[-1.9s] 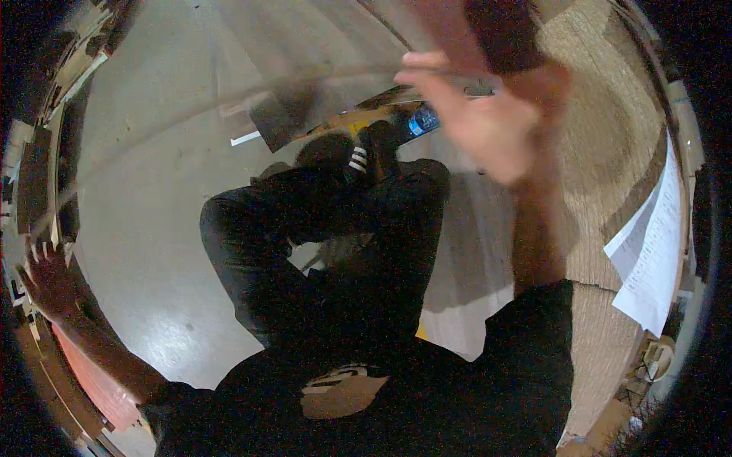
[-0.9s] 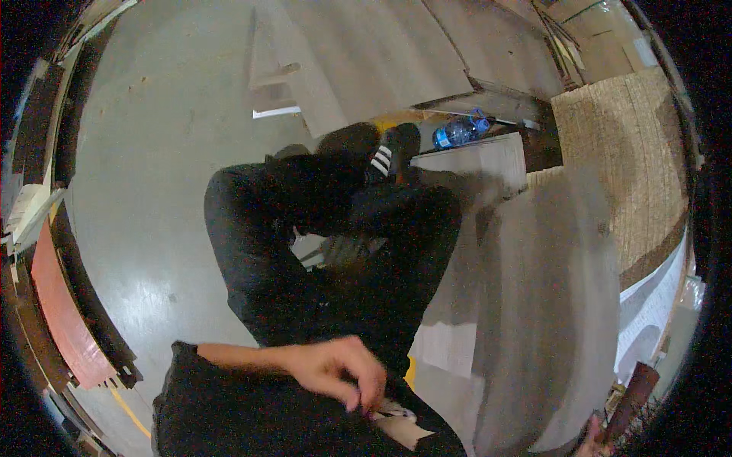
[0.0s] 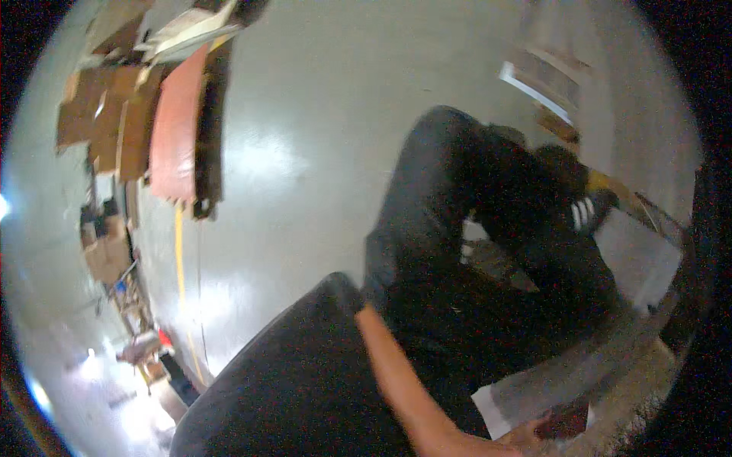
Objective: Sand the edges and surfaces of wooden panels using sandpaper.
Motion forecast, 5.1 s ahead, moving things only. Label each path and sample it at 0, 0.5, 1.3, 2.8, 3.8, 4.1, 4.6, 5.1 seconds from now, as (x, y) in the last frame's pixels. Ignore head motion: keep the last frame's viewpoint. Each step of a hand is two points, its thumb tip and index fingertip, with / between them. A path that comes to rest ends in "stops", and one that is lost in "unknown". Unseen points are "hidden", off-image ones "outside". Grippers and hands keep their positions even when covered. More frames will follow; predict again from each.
grey wood-grain panel: (589, 366) (589, 414) stops
grey wood-grain panel: (623, 114) (623, 114) (642, 141) (613, 115) hidden hidden hidden hidden
maroon sandpaper sheet: (564, 420) (600, 378) (646, 359) (661, 272) (643, 357) (637, 279) (648, 364) (656, 361)
left hand: outside (554, 152)/(541, 145) (560, 339)/(548, 344) (579, 198)/(560, 209) unknown
right hand: (551, 390)/(565, 397) (583, 365)/(594, 366) (622, 326)/(633, 328) (636, 288)/(637, 283) (623, 339)/(607, 320) (609, 285)/(615, 278) (639, 330)/(624, 316) (641, 340)/(623, 325)

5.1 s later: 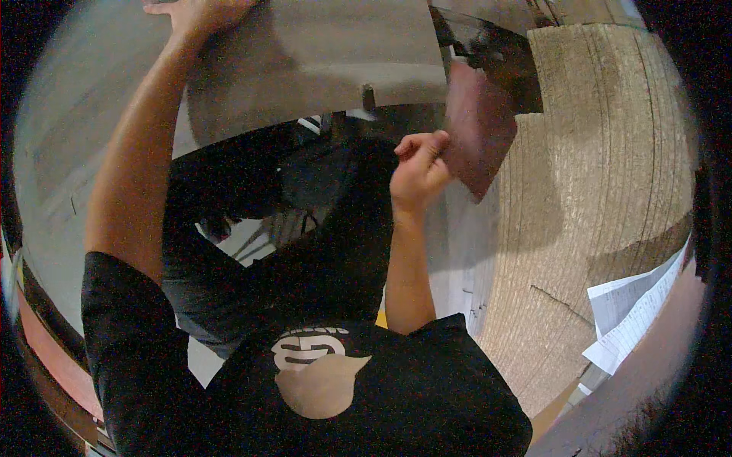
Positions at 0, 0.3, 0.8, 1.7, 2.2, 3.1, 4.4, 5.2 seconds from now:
maroon sandpaper sheet: (478, 128) (401, 90) (398, 103) (413, 83) (322, 88) (450, 104) (437, 165) (355, 92)
right hand: (435, 134)/(401, 145) (401, 117)/(366, 160) (363, 126)/(362, 155) (378, 117)/(366, 160) (343, 151)/(345, 142) (397, 133)/(388, 130) (382, 159)/(353, 174) (349, 133)/(344, 150)

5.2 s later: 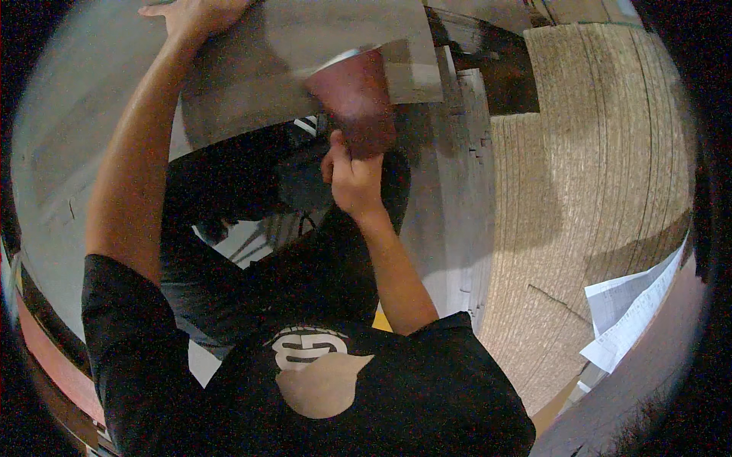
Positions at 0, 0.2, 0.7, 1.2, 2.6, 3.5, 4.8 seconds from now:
maroon sandpaper sheet: (357, 97) (403, 116) (376, 105) (377, 137) (393, 124) (368, 180) (409, 105)
right hand: (350, 137)/(346, 154) (371, 142)/(342, 165) (340, 126)/(341, 120) (346, 149)/(334, 166) (357, 135)/(360, 136) (355, 176)/(356, 185) (389, 120)/(408, 106)

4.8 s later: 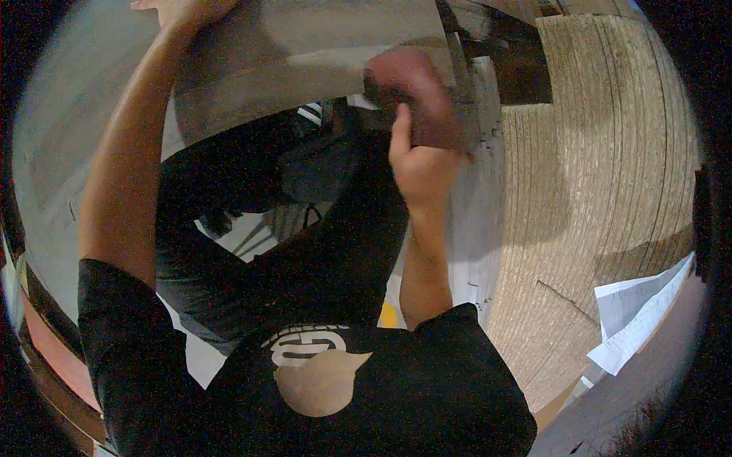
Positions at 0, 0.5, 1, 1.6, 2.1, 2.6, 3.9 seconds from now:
maroon sandpaper sheet: (417, 94) (417, 73) (418, 83) (409, 94) (412, 108) (412, 102) (391, 145)
right hand: (396, 110)/(416, 95) (382, 88)/(399, 77) (390, 103)/(404, 93) (382, 106)/(394, 96) (377, 115)/(396, 101) (374, 112)/(389, 91) (356, 149)/(369, 135)

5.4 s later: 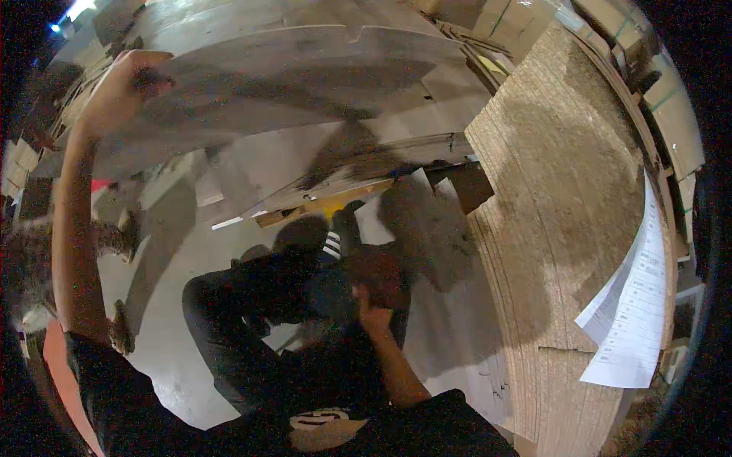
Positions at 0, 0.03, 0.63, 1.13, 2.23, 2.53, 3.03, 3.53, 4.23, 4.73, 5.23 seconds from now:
grey wood-grain panel: (274, 91) (272, 92) (193, 120) (220, 199) (239, 200) (256, 207) (252, 192) (244, 223) (237, 231) (253, 222) (260, 221)
maroon sandpaper sheet: (377, 274) (377, 274) (388, 269) (394, 264) (248, 265) (245, 286) (251, 254) (291, 268) (325, 317) (277, 301) (325, 344)
left hand: (156, 87)/(164, 60) (155, 88)/(162, 60) (185, 94)/(199, 72) (281, 231)/(283, 200) (167, 290)/(173, 286) (182, 296)/(180, 292) (198, 322)/(189, 302) (206, 320)/(199, 298) (198, 315)/(196, 293) (198, 302)/(206, 297) (200, 298)/(207, 293)
right hand: (359, 290)/(364, 282) (358, 289)/(364, 281) (375, 279)/(384, 271) (377, 274)/(385, 271) (238, 285)/(237, 274) (261, 320)/(254, 307) (248, 295)/(251, 284) (279, 305)/(274, 292) (315, 332)/(309, 320) (276, 328)/(265, 308) (295, 334)/(298, 307)

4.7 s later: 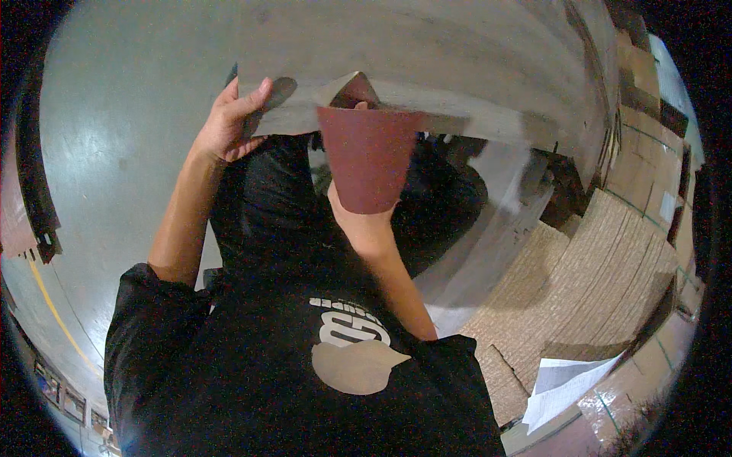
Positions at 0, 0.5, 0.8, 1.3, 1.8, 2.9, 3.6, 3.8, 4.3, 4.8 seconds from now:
grey wood-grain panel: (440, 59) (437, 62) (451, 63) (447, 62) (443, 62) (441, 77) (435, 87) (432, 88) (443, 90) (443, 81)
maroon sandpaper sheet: (368, 149) (397, 241) (355, 141) (387, 128) (364, 138) (347, 160) (449, 252) (469, 243) (452, 193) (383, 133)
left hand: (267, 78)/(272, 75) (273, 74)/(270, 70) (274, 78)/(278, 73) (267, 81)/(269, 79) (274, 95)/(244, 84) (270, 92)/(267, 65) (274, 91)/(268, 69) (280, 91)/(277, 68) (288, 98)/(287, 73) (286, 96)/(286, 71)
right hand: (337, 173)/(348, 146) (368, 204)/(390, 176) (330, 158)/(318, 166) (370, 158)/(383, 116) (339, 154)/(342, 140) (325, 170)/(325, 160) (392, 259)/(383, 262) (405, 231)/(380, 225) (428, 221)/(389, 220) (366, 174)/(355, 180)

